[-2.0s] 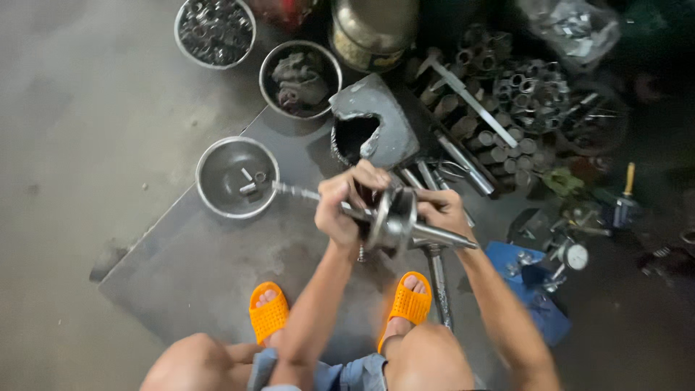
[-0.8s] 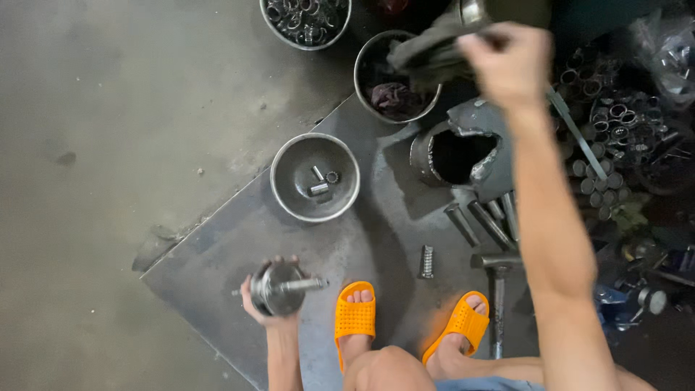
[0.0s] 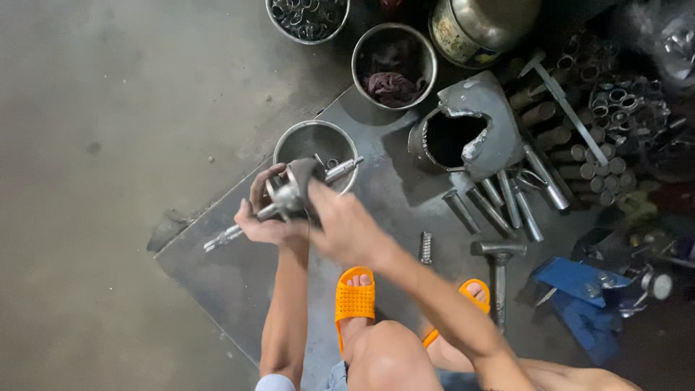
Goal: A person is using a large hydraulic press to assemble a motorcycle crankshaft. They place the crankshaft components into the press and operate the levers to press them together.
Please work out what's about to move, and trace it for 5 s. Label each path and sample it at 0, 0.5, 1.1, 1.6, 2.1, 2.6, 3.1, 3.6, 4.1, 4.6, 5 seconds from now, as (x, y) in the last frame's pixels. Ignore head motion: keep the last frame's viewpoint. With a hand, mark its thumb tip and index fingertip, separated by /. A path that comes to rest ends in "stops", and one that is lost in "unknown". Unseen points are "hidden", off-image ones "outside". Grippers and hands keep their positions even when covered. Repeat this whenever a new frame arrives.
steel crankshaft with connecting rod: (285, 201) (303, 214) (328, 211) (314, 186) (312, 206) (292, 236) (284, 268) (282, 294) (260, 306) (347, 234) (441, 218)
dark grey rag: (307, 185) (340, 217) (370, 246) (345, 214) (334, 218) (423, 93) (402, 71) stops
hollow steel cylinder stand: (467, 130) (467, 130) (467, 130) (467, 130) (467, 130) (467, 130) (467, 130) (479, 133) (484, 125) (479, 120) (479, 120)
left hand: (248, 211)/(276, 181) (269, 207)/(290, 189) (297, 223)/(310, 172) (314, 200)/(300, 167) (284, 199)/(306, 192) (256, 237)/(283, 224) (253, 270)/(277, 259) (253, 302)/(276, 288) (238, 311)/(244, 295) (348, 236)/(350, 209) (447, 194)/(467, 187)
right hand: (289, 233)/(308, 212) (334, 185)/(297, 197) (344, 209)/(340, 202) (341, 228)/(351, 235) (342, 244)/(331, 233) (435, 88)/(431, 79) (406, 119)/(408, 123) (423, 136)/(428, 140) (527, 119)/(501, 112) (574, 145)/(560, 125) (492, 166)/(503, 191)

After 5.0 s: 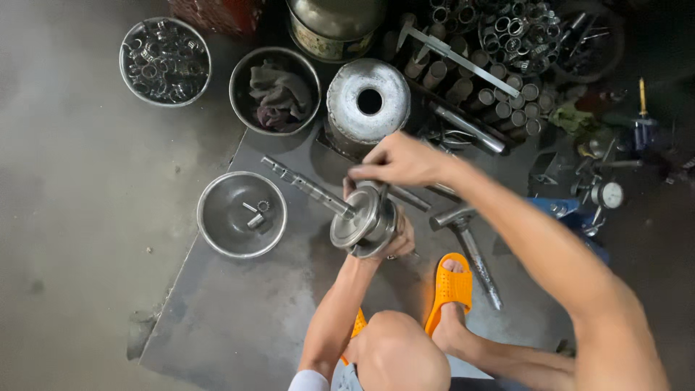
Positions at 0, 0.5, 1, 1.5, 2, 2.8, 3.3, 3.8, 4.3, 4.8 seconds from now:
steel crankshaft with connecting rod: (364, 220) (367, 114) (371, 95) stops
steel hammer: (469, 245) (469, 245) (469, 245) (472, 240) (459, 271) (387, 202) stops
small coil spring: (386, 243) (386, 243) (386, 243) (384, 233) (340, 245) (374, 195) (394, 165) stops
blue truing stand: (570, 223) (570, 223) (570, 223) (570, 223) (570, 223) (570, 223) (570, 223) (570, 223) (574, 239) (573, 279)
left hand: (348, 203)/(372, 183) (317, 202)/(332, 202) (338, 253)/(347, 258) (389, 259)/(398, 254) (345, 259)/(347, 250) (411, 190)/(421, 187) (480, 252)/(474, 246) (530, 262)/(512, 236) (532, 235)/(540, 201) (538, 277)/(555, 240)
right hand: (350, 177)/(377, 193) (358, 104)/(373, 112) (370, 74)/(385, 79) (475, 246)/(484, 241) (460, 285)/(465, 276) (483, 330)/(482, 331) (560, 322)/(558, 316) (595, 319)/(595, 313) (567, 271)/(578, 237) (570, 307)/(580, 274)

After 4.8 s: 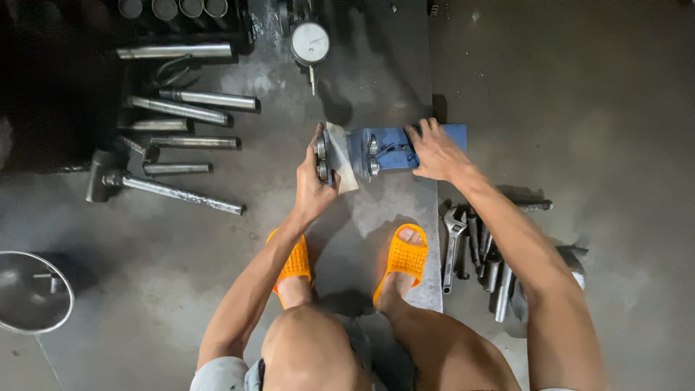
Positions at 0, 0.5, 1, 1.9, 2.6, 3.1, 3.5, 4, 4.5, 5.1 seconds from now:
dark grey rag: outside outside outside outside outside (152, 272) (168, 268) (155, 262) (167, 227) (179, 269)
pale sheet of sandpaper: (341, 159) (341, 159) (339, 225) (67, 317) outside (13, 314) (16, 303) (11, 329) (16, 342) (21, 322)
left hand: (333, 180)/(319, 132) (342, 198)/(317, 183) (327, 253)/(321, 262) (141, 300)/(147, 297) (173, 322)/(166, 317) (180, 293)/(147, 286) (192, 290)/(156, 287) (187, 291)/(152, 288) (188, 291)/(147, 286) (193, 291)/(148, 284)
right hand: (416, 176)/(411, 135) (406, 178)/(415, 148) (376, 226)/(371, 231) (45, 277)/(33, 267) outside (134, 302)/(133, 291) (146, 273)/(147, 269) (139, 265)/(137, 259) (157, 248)/(154, 241) (171, 275)/(165, 275)

